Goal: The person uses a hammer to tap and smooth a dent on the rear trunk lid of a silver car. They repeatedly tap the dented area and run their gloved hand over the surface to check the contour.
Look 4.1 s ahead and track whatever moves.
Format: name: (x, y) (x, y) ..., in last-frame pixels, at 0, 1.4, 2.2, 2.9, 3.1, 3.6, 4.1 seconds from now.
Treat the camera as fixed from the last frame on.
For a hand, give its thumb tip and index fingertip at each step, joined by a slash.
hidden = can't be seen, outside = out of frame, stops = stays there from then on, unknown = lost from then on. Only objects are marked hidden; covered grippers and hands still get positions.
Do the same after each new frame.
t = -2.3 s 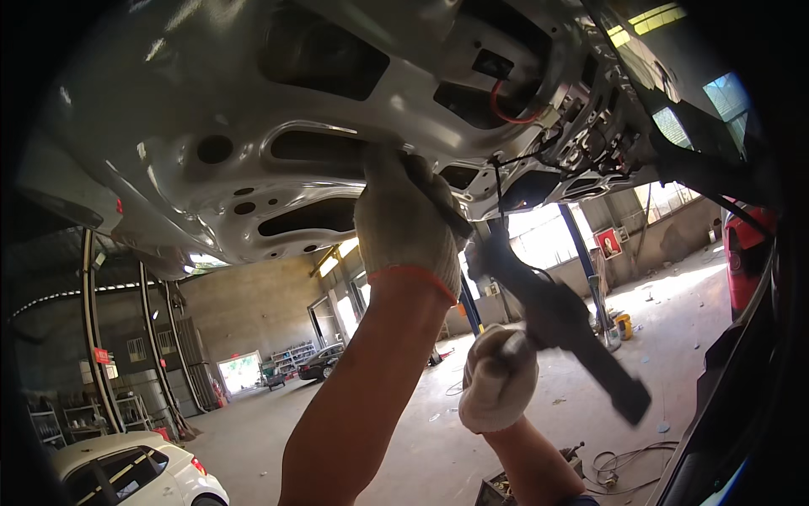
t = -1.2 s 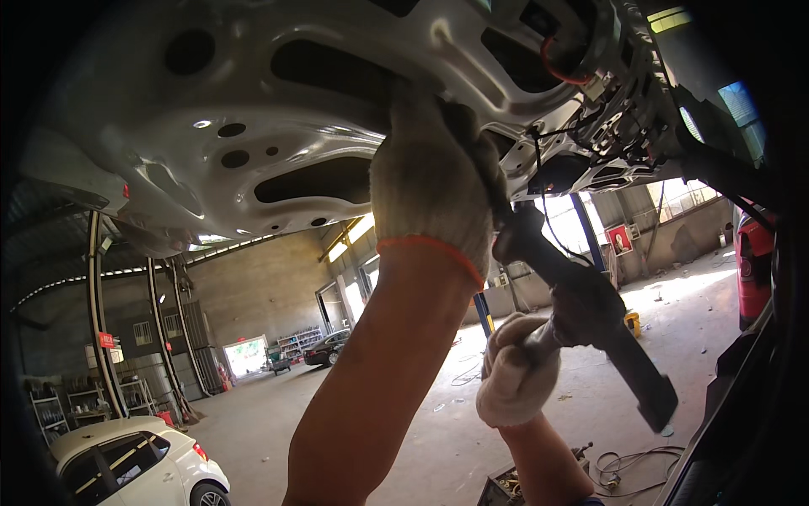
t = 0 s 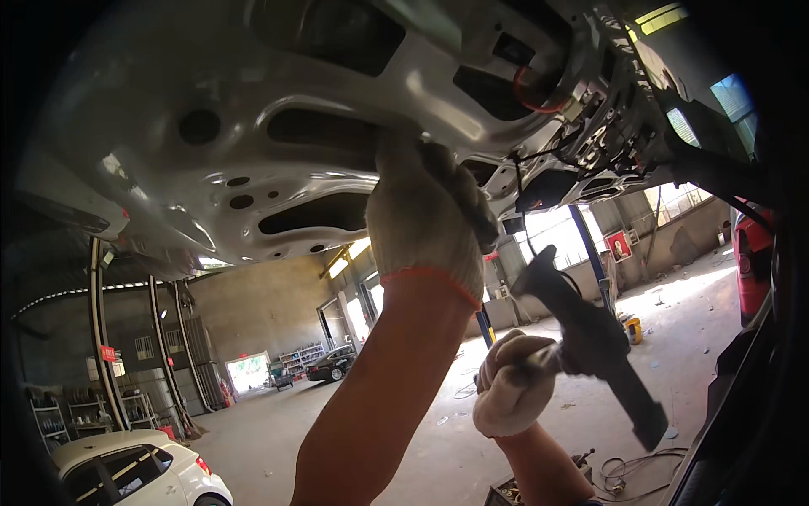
body hammer with blue grip: (575, 348) (612, 371) hidden hidden hidden hidden hidden
flat-bladed metal pry spoon: (465, 196) (479, 213) (422, 455) hidden hidden hidden hidden
left hand: (413, 119)/(431, 165) (408, 145)/(457, 195) (436, 483)/(441, 494) outside outside outside outside
right hand: (496, 355)/(498, 352) (561, 380)/(542, 376) outside outside outside outside outside

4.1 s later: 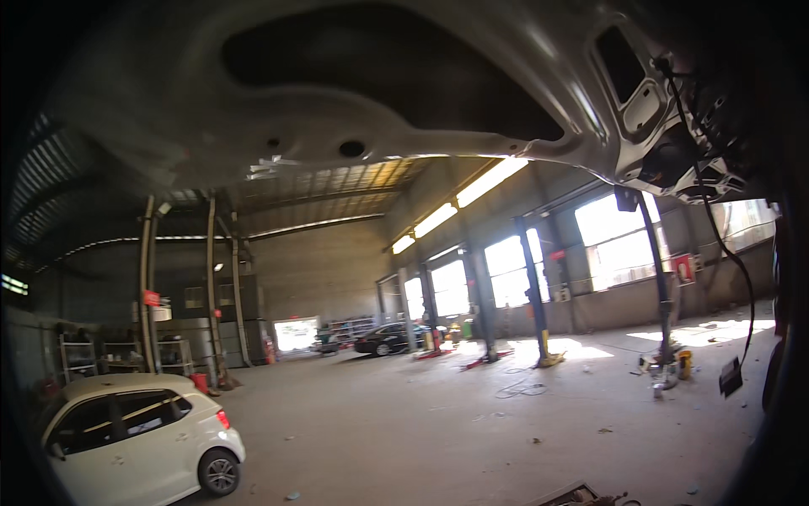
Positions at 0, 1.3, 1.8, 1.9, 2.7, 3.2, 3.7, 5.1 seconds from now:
silver car trunk lid: (417, 89) (426, 80) (385, 211) (389, 250) (365, 334) (355, 430) (356, 497) outside
right hand: outside (199, 171)/(197, 138) (195, 244)/(183, 226) (201, 268)/(191, 254) (211, 387)/(208, 366) (241, 489)/(237, 455) outside outside

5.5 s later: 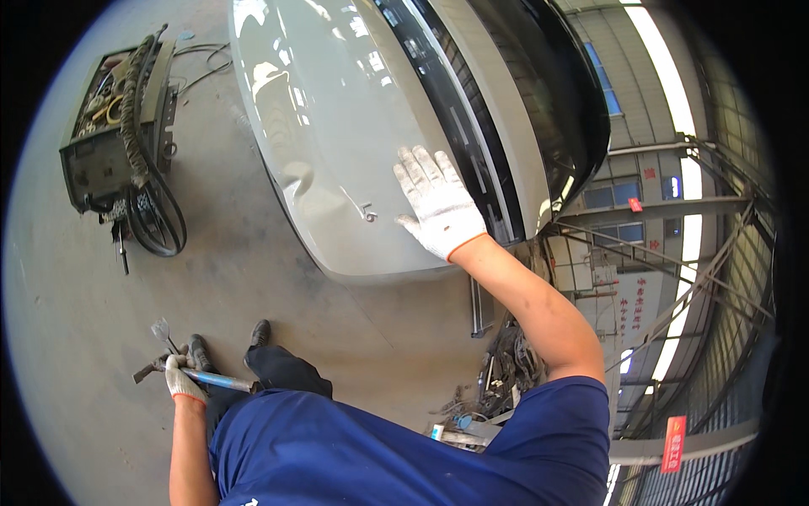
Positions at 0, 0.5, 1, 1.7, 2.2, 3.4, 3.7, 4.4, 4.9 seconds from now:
body hammer with blue grip: (196, 374) (218, 371) (221, 367) (218, 379) (232, 377) (233, 348) (238, 325) (313, 280) (325, 253)
flat-bladed metal pry spoon: (168, 343) (189, 350) (193, 345) (192, 354) (210, 350) (220, 306) (243, 307) (223, 285) (215, 264)
silver car trunk lid: (348, 120) (327, 134) (314, 138) (303, 137) (321, 156) stops
left hand: (182, 355)/(186, 345) (203, 358)/(202, 348) (205, 352)/(206, 341) (204, 362)/(205, 353) (221, 361)/(223, 352) (227, 335)/(231, 326) (235, 327)/(230, 330) (216, 285)/(215, 284) (217, 270)/(215, 266)
right hand: (401, 217)/(399, 164) (331, 164)/(323, 127) (336, 210)/(327, 177) (316, 182)/(308, 154) (329, 236)/(318, 210) (246, 355)/(248, 357) (237, 335)/(237, 337) (294, 271)/(290, 269) (310, 243)/(307, 246)

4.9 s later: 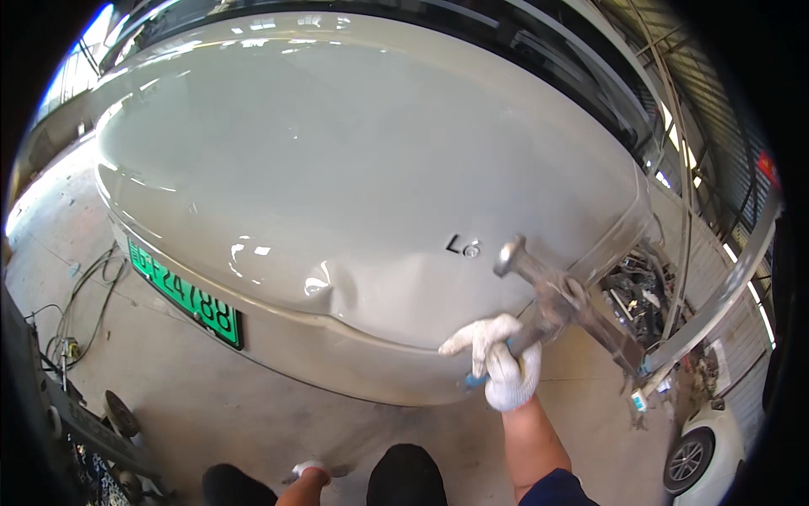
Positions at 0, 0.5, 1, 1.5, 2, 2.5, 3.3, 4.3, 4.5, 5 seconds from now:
body hammer with blue grip: (537, 326) (521, 319) (524, 336) (539, 230) (535, 184) (539, 189) (571, 287) (485, 259) (499, 223) (517, 230)
left hand: (325, 479)/(320, 474) (385, 244)/(364, 129) (350, 89)/(342, 16) (347, 111)/(326, 21) (344, 111)/(319, 25) (343, 117)/(299, 41) (346, 109)/(326, 26) (299, 77)/(301, 21) (302, 88)/(289, 30) (294, 91)/(284, 32)
right hand: (488, 340)/(482, 353) (486, 343)/(485, 358) (484, 342)/(483, 358) (499, 281)/(518, 248) (505, 218)/(524, 195) (491, 235)/(513, 203) (529, 331)/(529, 309) (460, 291)/(489, 267) (461, 258)/(490, 237) (482, 253)/(510, 232)

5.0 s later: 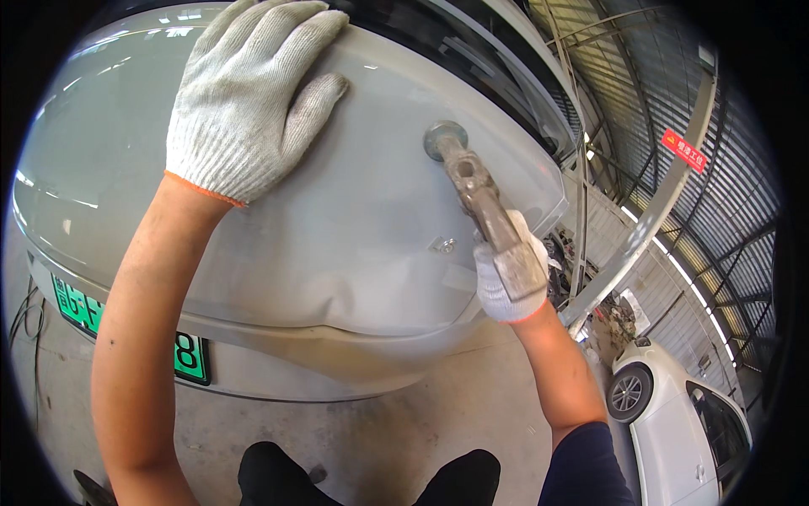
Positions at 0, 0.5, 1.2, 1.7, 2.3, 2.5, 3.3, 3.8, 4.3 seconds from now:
body hammer with blue grip: (490, 221) (466, 333) (338, 478) (328, 484) (321, 487) (338, 469) (518, 88) (515, 85) (517, 95)
left hand: (324, 85)/(335, 19) (322, 68)/(340, 8) (374, 241)/(392, 163) (346, 299)/(334, 225) (424, 102)/(441, 41) (368, 78)/(390, 16) (374, 95)/(386, 23) stops
right hand: (464, 241)/(483, 223) (452, 360)/(449, 345) (340, 495)/(340, 486) (339, 501)/(335, 491) (334, 503)/(332, 493) (340, 485)/(337, 475) (550, 124)/(528, 109) (540, 109)/(513, 104) (541, 119)/(516, 114)

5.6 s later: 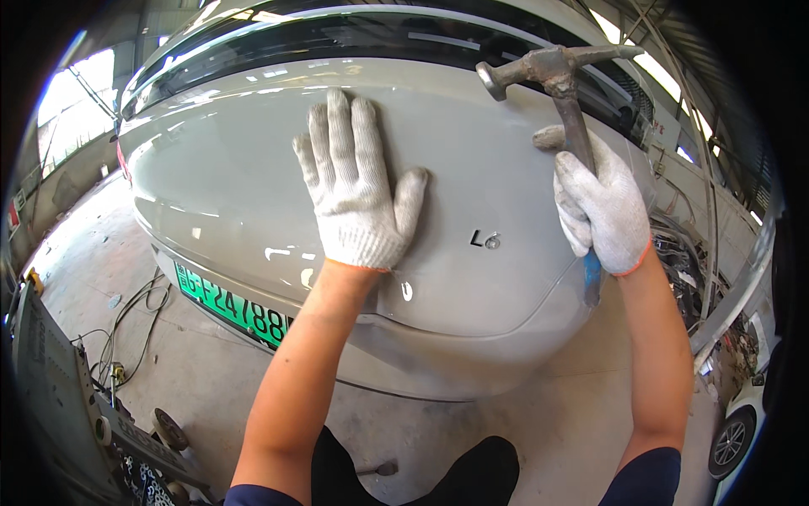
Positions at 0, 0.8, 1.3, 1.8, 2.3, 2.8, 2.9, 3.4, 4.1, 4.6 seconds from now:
body hammer with blue grip: (575, 133) (581, 136) (582, 136) (473, 265) (460, 257) (433, 266) (436, 244) (460, 393) (383, 458) (358, 459)
left hand: (421, 176)/(360, 105) (442, 243)/(394, 169) (440, 312)/(414, 249) (429, 316)/(407, 258) (430, 319)/(398, 259) (425, 312)/(402, 265) (424, 312)/(401, 266) (419, 293)/(398, 235) (484, 204)/(433, 130) (424, 187)/(383, 99)
right hand: (555, 158)/(535, 146) (565, 150)/(543, 140) (568, 147)/(546, 140) (484, 291)/(486, 257) (466, 283)/(472, 248) (451, 283)/(457, 249) (447, 281)/(460, 248) (452, 416)/(452, 390) (382, 469)/(387, 465) (360, 471)/(366, 469)

